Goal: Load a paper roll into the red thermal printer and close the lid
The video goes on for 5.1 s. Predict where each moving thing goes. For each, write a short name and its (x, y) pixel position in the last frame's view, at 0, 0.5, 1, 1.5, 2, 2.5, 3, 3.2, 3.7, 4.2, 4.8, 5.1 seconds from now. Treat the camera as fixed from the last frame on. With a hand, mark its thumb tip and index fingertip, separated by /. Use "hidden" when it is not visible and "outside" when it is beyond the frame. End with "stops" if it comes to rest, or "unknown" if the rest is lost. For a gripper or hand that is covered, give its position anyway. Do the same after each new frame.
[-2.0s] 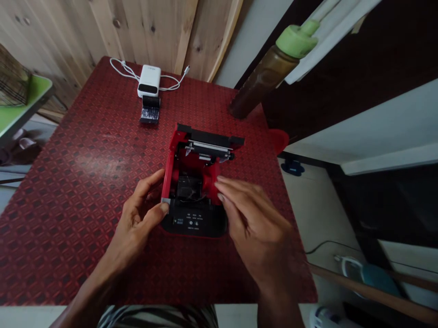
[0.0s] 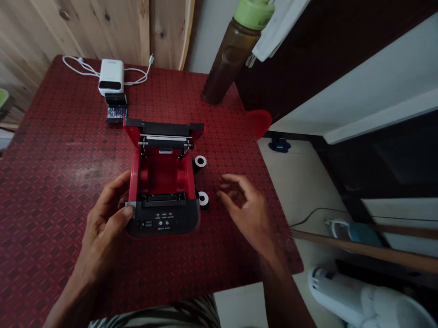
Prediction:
black-wrapped paper roll: (203, 200) (216, 197) (197, 188) (161, 177) (161, 177) (149, 184) (156, 182) stops
left hand: (133, 199)/(132, 173) (133, 200)/(131, 173) (134, 199)/(134, 173) (133, 200)/(135, 175) (132, 201)/(134, 174) (131, 202)/(133, 175) (116, 136)/(128, 127) (126, 151)/(126, 157) (141, 186)/(139, 162) (136, 194)/(135, 168) (134, 200)/(132, 172) (136, 197)/(134, 170)
right hand: (214, 191)/(216, 177) (206, 200)/(209, 190) (194, 198)/(186, 180) (170, 181)/(160, 182) (166, 178)/(160, 182) (162, 192)/(139, 195) (172, 205)/(161, 208) (173, 213)/(161, 210) (171, 211)/(163, 208) (187, 219)/(182, 203) (175, 227)/(182, 204) (176, 227)/(183, 206)

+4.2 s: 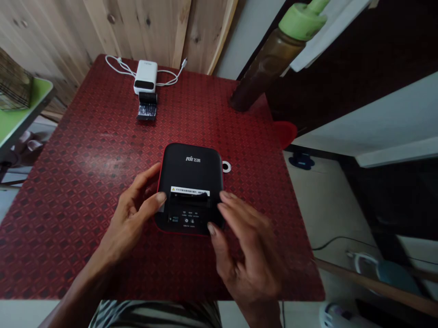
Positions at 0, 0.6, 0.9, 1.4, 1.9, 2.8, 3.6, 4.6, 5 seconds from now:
black-wrapped paper roll: (226, 168) (226, 168) (226, 168) (226, 168) (226, 168) (226, 168) (226, 168) (201, 187) (187, 178)
black-wrapped paper roll: (188, 180) (188, 180) (188, 180) (188, 180) (182, 182) (267, 197) (227, 208) stops
left hand: (169, 189)/(164, 164) (164, 195)/(162, 168) (167, 192)/(164, 166) (161, 198)/(162, 171) (164, 198)/(163, 170) stops
right hand: (213, 222)/(214, 205) (195, 227)/(204, 206) (196, 227)/(204, 208) (198, 233)/(205, 212) (190, 182)/(179, 186) (248, 197)/(260, 193) (246, 193)/(244, 183) (206, 196)/(198, 179) (192, 181)/(179, 177)

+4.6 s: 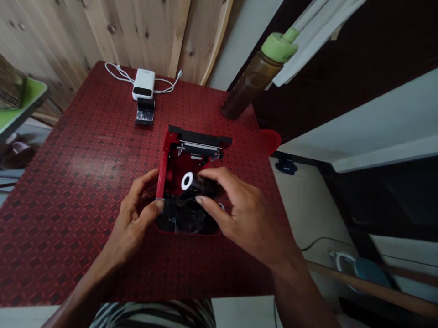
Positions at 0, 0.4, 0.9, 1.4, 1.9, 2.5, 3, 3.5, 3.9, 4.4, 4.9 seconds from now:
black-wrapped paper roll: (198, 185) (184, 178) (181, 177) (184, 181) (184, 181) (184, 181) (184, 181) (184, 181) (184, 181) (181, 180) (181, 175)
left hand: (166, 194)/(163, 171) (165, 195)/(162, 171) (164, 195)/(162, 170) (164, 161)/(156, 133) (174, 177)/(164, 166) (172, 182)/(164, 162) (162, 196)/(159, 170) stops
right hand: (203, 194)/(195, 178) (188, 181)/(176, 178) (191, 178)/(173, 174) (193, 195)/(183, 199) (203, 210)/(192, 203) (198, 210)/(190, 201) (199, 233)/(224, 205) (199, 225)/(219, 203) (200, 229)/(221, 202) (187, 180)/(181, 185) (186, 174)/(177, 174)

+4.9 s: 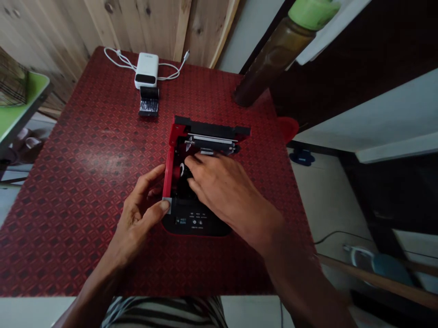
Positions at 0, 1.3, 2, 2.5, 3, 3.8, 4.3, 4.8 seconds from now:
black-wrapped paper roll: (189, 171) (233, 168) (228, 160) stops
black-wrapped paper roll: (235, 204) (235, 204) (235, 207) (295, 213) (191, 177) (190, 181) (195, 179) (195, 179)
left hand: (170, 196)/(168, 167) (170, 193)/(165, 166) (170, 193)/(164, 165) (166, 195)/(164, 168) (170, 195)/(167, 168) (171, 194)/(168, 168) (160, 165)/(157, 140) (179, 170)/(171, 165)
right hand: (194, 171)/(184, 170) (221, 170)/(230, 167) (227, 213)/(224, 200) (264, 222)/(268, 199) (201, 181)/(189, 181) (199, 184)/(174, 185) (205, 197)/(192, 197) (213, 218)/(199, 209)

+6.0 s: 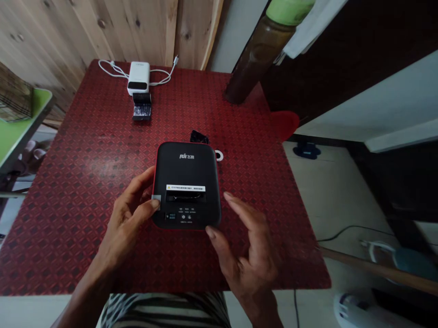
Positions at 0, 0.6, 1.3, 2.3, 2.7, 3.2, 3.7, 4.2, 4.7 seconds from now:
black-wrapped paper roll: (218, 156) (218, 156) (218, 156) (218, 156) (218, 156) (218, 156) (219, 158) (288, 205) (199, 176)
black-wrapped paper roll: (181, 176) (181, 176) (181, 176) (178, 172) (253, 184) (225, 203) (224, 202) (224, 202) hidden
right hand: (212, 224)/(225, 201) (196, 223)/(215, 196) (209, 190)/(192, 185) (190, 173)/(179, 174) (242, 192)/(250, 183) (224, 213)/(220, 196) (214, 165)/(215, 154) (260, 216)/(253, 185) (196, 186)/(194, 177)

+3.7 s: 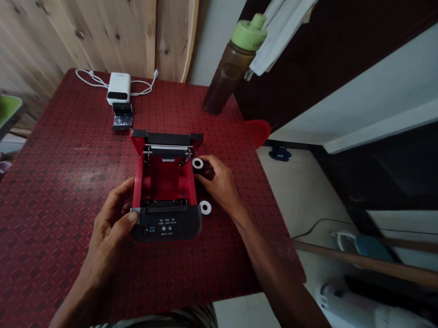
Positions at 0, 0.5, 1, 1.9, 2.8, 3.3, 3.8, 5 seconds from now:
black-wrapped paper roll: (198, 166) (250, 209) (178, 185) (168, 187) (163, 187) stops
left hand: (136, 205)/(135, 179) (135, 206)/(137, 181) (137, 206)/(138, 181) (136, 208)/(138, 182) (136, 206)/(139, 181) (122, 166)/(119, 140) (142, 181)/(135, 166) (137, 207)/(136, 180)
right hand: (195, 173)/(195, 162) (230, 222)/(224, 193) (173, 197)/(172, 187) (165, 188)/(159, 187) (168, 194)/(139, 194) (168, 202)/(161, 210) (180, 217)/(166, 213) (186, 235)/(203, 201)

